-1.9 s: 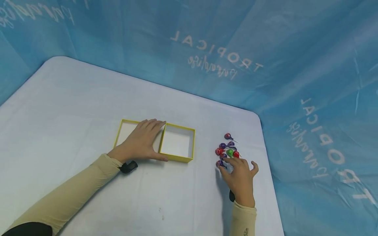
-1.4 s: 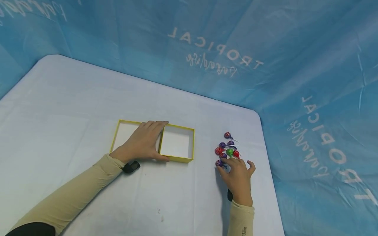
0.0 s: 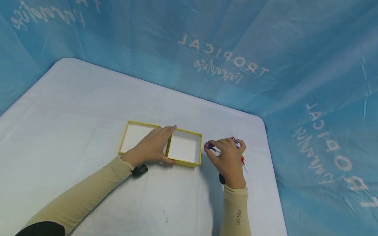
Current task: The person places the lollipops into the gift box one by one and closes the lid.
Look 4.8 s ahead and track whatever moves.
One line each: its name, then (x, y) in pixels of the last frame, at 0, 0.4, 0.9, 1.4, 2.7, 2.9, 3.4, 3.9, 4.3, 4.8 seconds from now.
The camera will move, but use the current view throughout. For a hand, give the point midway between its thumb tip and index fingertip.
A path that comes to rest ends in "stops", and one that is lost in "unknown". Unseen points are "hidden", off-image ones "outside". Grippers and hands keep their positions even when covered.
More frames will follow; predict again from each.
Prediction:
purple lollipop: (208, 146) (191, 145) (183, 146) (174, 151) (172, 151) stops
right hand: (208, 147) (191, 145) (183, 147) (175, 153) (171, 154) (172, 153) (196, 144) (219, 146) (230, 153) (232, 159)

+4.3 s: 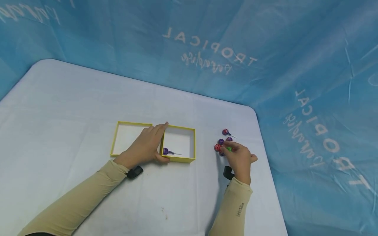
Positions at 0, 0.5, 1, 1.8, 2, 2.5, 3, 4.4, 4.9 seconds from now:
purple lollipop: (221, 153) (221, 153) (222, 152) (222, 152) (222, 151) (223, 148) (214, 140) (176, 141) (171, 143)
right hand: (224, 146) (226, 151) (225, 153) (224, 153) (224, 153) (224, 149) (216, 142) (177, 142) (172, 144)

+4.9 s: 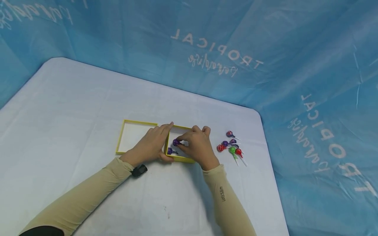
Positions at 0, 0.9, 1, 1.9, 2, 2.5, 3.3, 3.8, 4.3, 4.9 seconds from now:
right hand: (177, 144) (172, 147) (172, 147) (184, 141) (186, 140) (204, 137) (225, 147) (222, 148) (222, 149) (218, 146)

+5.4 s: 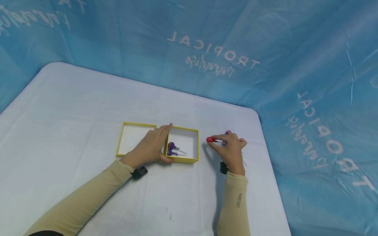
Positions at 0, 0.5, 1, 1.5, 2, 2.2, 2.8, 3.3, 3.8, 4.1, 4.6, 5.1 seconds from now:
red lollipop: (210, 140) (199, 135) (192, 135) (185, 136) (180, 138) (177, 137) (175, 138) stops
right hand: (211, 140) (200, 135) (192, 135) (186, 136) (180, 139) (178, 140) (175, 140) (174, 139) (175, 139) (177, 139) (188, 134) (215, 135)

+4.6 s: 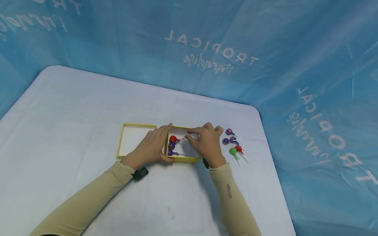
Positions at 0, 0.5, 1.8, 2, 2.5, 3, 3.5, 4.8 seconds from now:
green lollipop: (233, 151) (233, 151) (233, 151) (233, 151) (232, 152) (232, 152) (232, 151) (190, 134)
right hand: (188, 134) (215, 134) (238, 149) (239, 150) (237, 152) (236, 151) (235, 152) (190, 135)

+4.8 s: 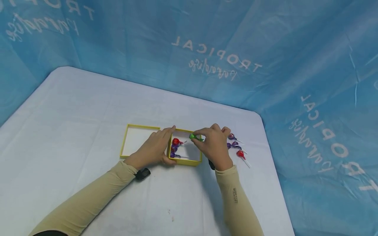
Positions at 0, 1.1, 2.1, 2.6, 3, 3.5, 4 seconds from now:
green lollipop: (193, 136) (180, 138) stops
right hand: (193, 137) (178, 137) (182, 137) (212, 132) (226, 139) (245, 148) (245, 151)

